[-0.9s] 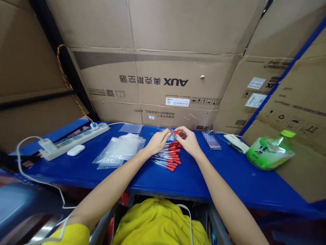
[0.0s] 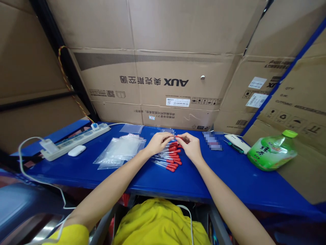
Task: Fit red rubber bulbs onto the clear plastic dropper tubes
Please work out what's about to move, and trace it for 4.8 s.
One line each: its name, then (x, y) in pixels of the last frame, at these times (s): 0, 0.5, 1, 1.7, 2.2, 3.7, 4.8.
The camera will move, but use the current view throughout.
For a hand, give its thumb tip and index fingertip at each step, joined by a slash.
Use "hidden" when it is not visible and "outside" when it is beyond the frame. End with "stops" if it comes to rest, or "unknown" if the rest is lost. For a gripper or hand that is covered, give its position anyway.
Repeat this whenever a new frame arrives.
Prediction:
left hand: (174, 138)/(175, 140) (174, 139)/(174, 143) (172, 142)/(173, 143) (173, 138)/(173, 141) (173, 140)/(173, 143) (156, 123)/(155, 131) (156, 123)/(156, 133)
right hand: (176, 138)/(177, 139) (175, 138)/(177, 138) (175, 140)/(176, 140) (177, 139)/(177, 138) (176, 140)/(175, 140) (174, 139)/(171, 145) (171, 142)/(170, 147)

